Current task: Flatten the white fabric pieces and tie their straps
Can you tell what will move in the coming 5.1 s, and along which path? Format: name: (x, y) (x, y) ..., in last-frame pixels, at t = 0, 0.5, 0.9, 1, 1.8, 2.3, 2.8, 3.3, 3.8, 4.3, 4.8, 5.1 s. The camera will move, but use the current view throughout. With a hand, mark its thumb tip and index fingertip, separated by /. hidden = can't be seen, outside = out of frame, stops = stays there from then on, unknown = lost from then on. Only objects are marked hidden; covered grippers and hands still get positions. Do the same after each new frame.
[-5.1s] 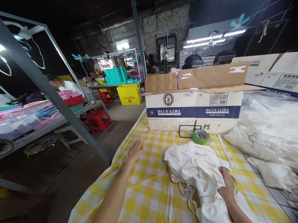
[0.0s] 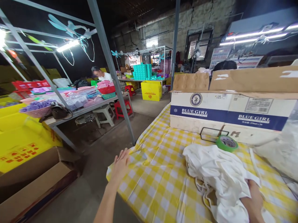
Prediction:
pile of white fabric pieces: (220, 177) (218, 177) (216, 174) (213, 172) (213, 174) (198, 161) (196, 150) (194, 149) (199, 149) (199, 152) stops
white camisole with straps: hidden hidden hidden hidden hidden hidden (215, 192) (212, 187) (232, 201) (227, 194) stops
left hand: (125, 159)/(125, 153) (134, 151)/(133, 145) (180, 135)/(179, 130) unknown
right hand: (238, 182)/(243, 183) (236, 181)/(242, 181) (238, 178)/(241, 181) (238, 176)/(242, 180) (244, 173)/(248, 176) (225, 153)/(219, 154) (225, 164)/(224, 160) (227, 181)/(225, 172) unknown

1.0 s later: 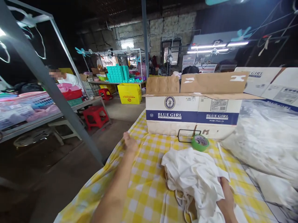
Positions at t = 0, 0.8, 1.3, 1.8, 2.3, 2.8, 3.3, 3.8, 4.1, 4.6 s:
pile of white fabric pieces: (194, 180) (194, 182) (179, 170) (176, 159) (174, 157) (178, 158) (179, 162) stops
white camisole with straps: hidden hidden hidden (197, 205) (194, 199) (213, 213) (209, 206) stops
right hand: (215, 180)/(219, 183) (219, 175)/(222, 176) (202, 158)/(197, 159) (203, 170)/(201, 166) (207, 190)/(204, 179) unknown

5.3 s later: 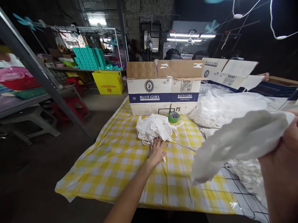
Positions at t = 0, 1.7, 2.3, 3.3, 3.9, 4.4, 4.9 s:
white camisole with straps: hidden (211, 175) (228, 194) (200, 193) (201, 192) (185, 167) (174, 147)
left hand: (165, 150)/(165, 140) (43, 222)/outside outside (161, 170)/(163, 162) (179, 181)/(178, 184) (174, 147)/(173, 145) (149, 132)/(146, 127)

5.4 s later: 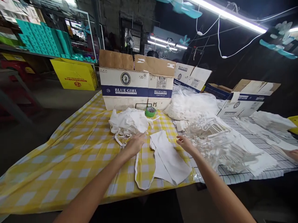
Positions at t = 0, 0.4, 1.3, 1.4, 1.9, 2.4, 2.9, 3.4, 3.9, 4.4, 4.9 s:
white camisole with straps: (168, 158) (166, 159) (168, 154) (166, 152) (157, 152) (153, 159) (153, 156) (152, 160) (155, 160) (150, 166) (150, 166)
left hand: (145, 142)/(149, 134) (145, 138)/(147, 134) (148, 130)/(148, 130) (140, 129)/(139, 128) (119, 131)/(123, 126) (130, 152)/(134, 141) (126, 180)/(122, 175) (122, 181)/(117, 188) (139, 170)/(142, 161) (126, 150)/(127, 146) (120, 144)/(119, 142)
right hand: (178, 141)/(176, 138) (181, 158)/(183, 157) (190, 155)/(191, 158) (193, 152)/(194, 154) (199, 137)/(197, 137) (176, 145)/(175, 146) (164, 195)/(160, 179) (177, 184)/(176, 185) (194, 171)/(192, 175) unknown

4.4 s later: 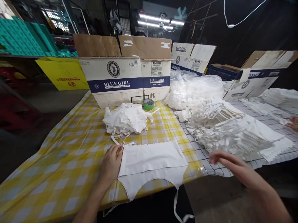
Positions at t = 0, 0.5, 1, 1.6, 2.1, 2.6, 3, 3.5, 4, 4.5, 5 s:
white camisole with straps: (152, 165) (152, 165) (156, 157) (157, 154) (159, 153) (153, 151) (154, 151) (153, 150) (156, 153) stops
left hand: (122, 151)/(124, 146) (116, 145)/(114, 143) (126, 150)/(124, 155) (131, 146)/(131, 142) (144, 157)/(146, 145) (178, 146)/(181, 138) (180, 147)/(182, 138) (180, 146)/(182, 138) (212, 165)/(214, 156) (205, 162)/(210, 173) (177, 156)/(177, 151)

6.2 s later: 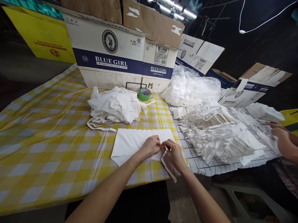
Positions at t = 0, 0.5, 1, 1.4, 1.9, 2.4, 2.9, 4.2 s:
white camisole with straps: (142, 146) (142, 146) (146, 148) (146, 148) (146, 148) (145, 149) (143, 153) (143, 151)
left hand: (161, 147)/(162, 150) (160, 153)/(165, 153) (141, 148)/(146, 139) (123, 153)/(129, 142) (122, 167)/(130, 152) (124, 169)/(131, 155) unknown
right hand: (168, 149)/(162, 149) (171, 154)/(165, 149) (190, 183)/(183, 175) (164, 145)/(164, 136) (121, 214)/(120, 192) outside outside (138, 192)/(141, 181)

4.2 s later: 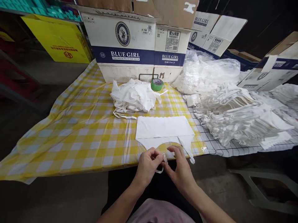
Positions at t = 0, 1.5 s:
left hand: (164, 155)/(163, 160) (155, 132)/(156, 134)
right hand: (165, 161)/(166, 153) (161, 132)/(159, 134)

